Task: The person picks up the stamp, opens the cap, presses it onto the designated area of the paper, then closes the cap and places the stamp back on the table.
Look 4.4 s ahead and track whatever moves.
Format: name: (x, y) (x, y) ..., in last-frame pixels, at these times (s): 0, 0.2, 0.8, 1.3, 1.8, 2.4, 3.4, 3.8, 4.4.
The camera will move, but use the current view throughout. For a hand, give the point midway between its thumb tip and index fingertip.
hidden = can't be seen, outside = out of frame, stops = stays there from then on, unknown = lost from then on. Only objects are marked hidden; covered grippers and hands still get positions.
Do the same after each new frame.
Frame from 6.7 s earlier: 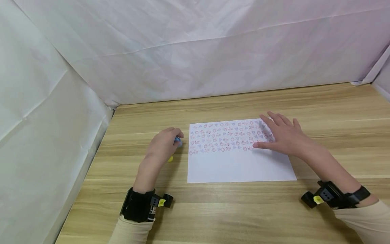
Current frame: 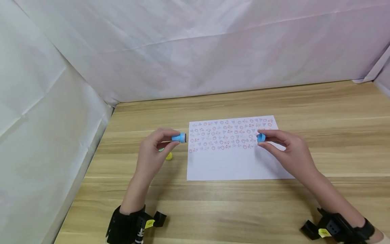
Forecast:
blue stamp body: hidden (183, 141) (187, 148) (189, 151) (190, 152) stops

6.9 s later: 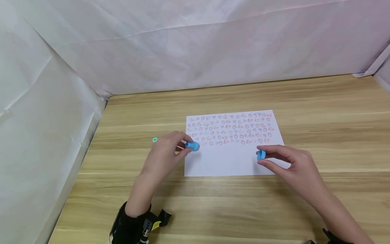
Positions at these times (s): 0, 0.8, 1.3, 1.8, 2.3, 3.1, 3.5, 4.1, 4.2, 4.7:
blue stamp body: (193, 146) (207, 154) (217, 159) (224, 162) (227, 165) (229, 167) (229, 168) (230, 169) stops
blue stamp cap: (261, 155) (254, 158) (247, 161) (241, 163) (238, 165) (237, 167) (237, 167) (237, 169) stops
left hand: (192, 149) (205, 157) (215, 162) (222, 165) (225, 167) (227, 169) unknown
right hand: (260, 158) (252, 161) (246, 163) (239, 166) (235, 169) (234, 170) stops

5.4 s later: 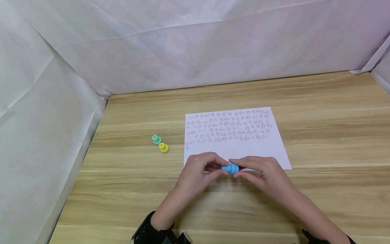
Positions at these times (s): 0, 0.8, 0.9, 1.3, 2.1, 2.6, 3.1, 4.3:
blue stamp body: (229, 168) (229, 170) (230, 171) (231, 173) (232, 171) (235, 172) (245, 165) (276, 143)
blue stamp cap: (236, 169) (237, 171) (237, 171) (239, 173) (240, 171) (243, 173) (253, 167) (280, 147)
left hand: (229, 171) (229, 172) (230, 173) (231, 175) (232, 173) (235, 175) (222, 167) (171, 145)
right hand: (233, 171) (233, 173) (233, 174) (236, 175) (235, 174) (234, 174) (243, 169) (276, 146)

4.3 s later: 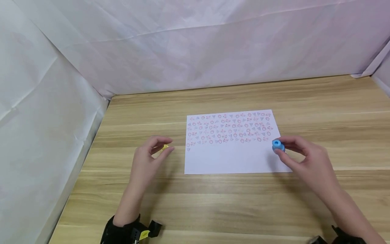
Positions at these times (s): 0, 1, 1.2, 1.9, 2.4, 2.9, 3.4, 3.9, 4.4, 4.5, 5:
blue stamp body: (277, 145) (298, 140) (298, 141) (298, 145) stops
blue stamp cap: (281, 149) (293, 144) (293, 145) (293, 148) stops
yellow stamp: (165, 147) (165, 147) (165, 147) (166, 149) (165, 149) (165, 150) (166, 149) (168, 148) (173, 148) (174, 147) (182, 146)
left hand: (172, 146) (165, 148) (165, 148) (166, 150) (165, 149) (164, 149) (164, 148) (166, 147) (172, 148) (174, 147) (183, 146)
right hand: (277, 148) (298, 140) (300, 141) (300, 145) (300, 146) (301, 144) (302, 142) (301, 142) (296, 141) (294, 140) (282, 140)

